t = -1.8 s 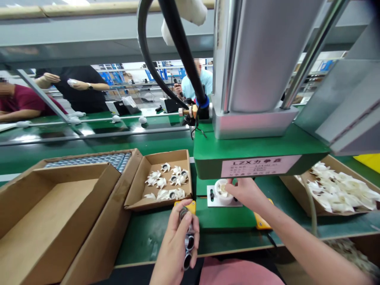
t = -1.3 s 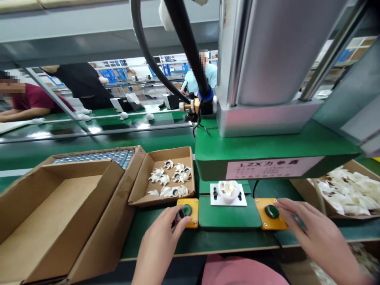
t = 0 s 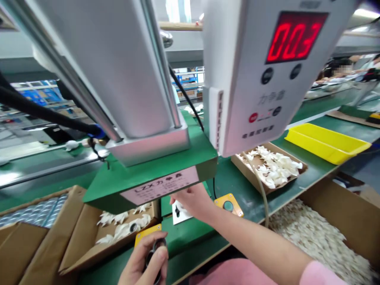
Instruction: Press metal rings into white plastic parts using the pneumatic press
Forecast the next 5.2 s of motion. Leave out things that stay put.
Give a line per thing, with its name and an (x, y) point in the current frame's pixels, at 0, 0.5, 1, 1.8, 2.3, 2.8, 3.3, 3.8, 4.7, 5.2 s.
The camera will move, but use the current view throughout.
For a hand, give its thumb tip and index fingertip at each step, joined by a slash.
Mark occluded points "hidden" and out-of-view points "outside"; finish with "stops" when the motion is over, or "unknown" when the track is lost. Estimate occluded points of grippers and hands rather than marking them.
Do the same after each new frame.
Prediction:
bunch of metal rings: (153, 248) (166, 229) (173, 201) (147, 223) (133, 257) (146, 270) (145, 282) outside (166, 264) (188, 241)
white plastic part: hidden hidden hidden (190, 200) (191, 202) (191, 203) (214, 195) (168, 202) hidden hidden
right hand: (163, 191)/(169, 196) (259, 162)/(258, 163) (259, 166)/(260, 168) (185, 207)/(182, 205) (194, 212)/(187, 195) (235, 220)/(229, 216) (193, 202)/(197, 195) (139, 219)/(144, 210) (235, 204)/(230, 203) unknown

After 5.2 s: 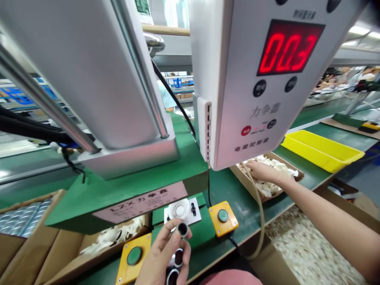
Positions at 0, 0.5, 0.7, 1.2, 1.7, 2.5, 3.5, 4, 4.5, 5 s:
bunch of metal rings: (178, 256) (176, 228) (176, 228) outside outside hidden outside (162, 237) (165, 244) (134, 283)
white plastic part: hidden hidden (239, 184) (181, 213) (182, 213) (183, 211) hidden hidden hidden hidden
left hand: (182, 228)/(185, 224) (173, 195)/(179, 203) (168, 196)/(177, 207) (129, 248)/(143, 244) (128, 255)/(145, 252) (143, 279)/(141, 260) (148, 257)/(154, 243) (162, 205)/(167, 212) (163, 206)/(166, 216) (139, 251)/(137, 248)

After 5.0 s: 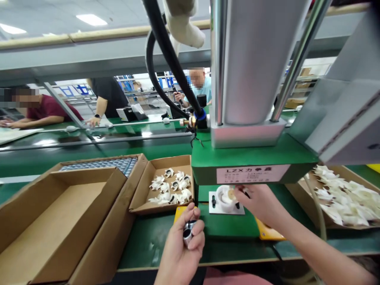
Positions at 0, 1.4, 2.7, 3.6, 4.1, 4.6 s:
bunch of metal rings: (189, 232) hidden (176, 254) (204, 240) (219, 232) (217, 226)
white plastic part: (230, 195) (227, 197) (184, 186) hidden hidden hidden
left hand: (193, 212)/(191, 209) (185, 223)/(188, 218) (176, 227)/(186, 224) unknown
right hand: (237, 192)/(236, 195) (277, 230)/(269, 215) (188, 195)/(184, 188) (347, 180)/(340, 180) (296, 175)/(299, 173) (298, 187)/(287, 183)

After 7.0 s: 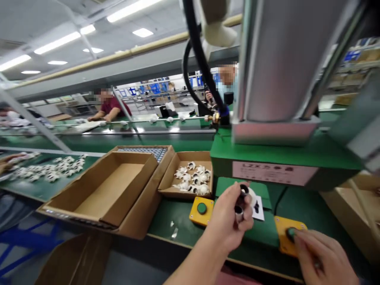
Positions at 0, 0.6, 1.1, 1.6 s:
left hand: (238, 185)/(243, 192) (239, 175)/(245, 185) (200, 226)/(201, 213) (209, 210)/(214, 214)

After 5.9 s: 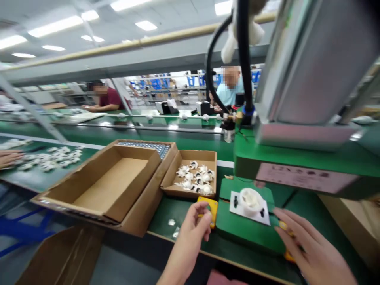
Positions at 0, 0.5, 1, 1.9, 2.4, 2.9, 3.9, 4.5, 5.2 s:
bunch of metal rings: hidden hidden hidden (241, 202) (238, 199) (235, 196) hidden (241, 189) hidden
white plastic part: (251, 199) (251, 199) (251, 199) (327, 240) hidden hidden hidden hidden hidden
white plastic part: hidden hidden hidden hidden hidden outside (261, 197) (262, 193) (262, 193)
left hand: (211, 212)/(211, 206) (213, 227)/(214, 219) (213, 214)/(216, 217) (243, 194)/(242, 194) (269, 176)/(265, 180) (232, 182)/(241, 192) (252, 188)/(251, 187) (252, 189)/(245, 185) (245, 184)/(244, 187)

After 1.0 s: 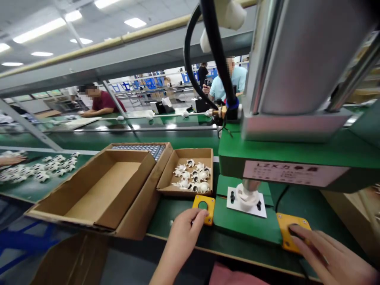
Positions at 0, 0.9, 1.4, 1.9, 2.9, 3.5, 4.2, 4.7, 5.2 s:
bunch of metal rings: hidden (233, 199) (230, 196) (226, 193) hidden (232, 186) hidden hidden hidden
white plastic part: (247, 195) (318, 228) hidden hidden hidden hidden hidden hidden hidden
white plastic part: hidden hidden hidden outside (249, 194) (250, 190) stops
left hand: (206, 213)/(210, 216) (234, 191)/(234, 191) (258, 170)/(254, 175) (223, 179)/(233, 189) (242, 185)/(241, 183) (242, 185)/(236, 181) (236, 181)/(235, 183) (202, 213)/(204, 208) (201, 203)/(205, 208)
right hand: (298, 248)/(292, 231) (326, 216)/(308, 198) unknown

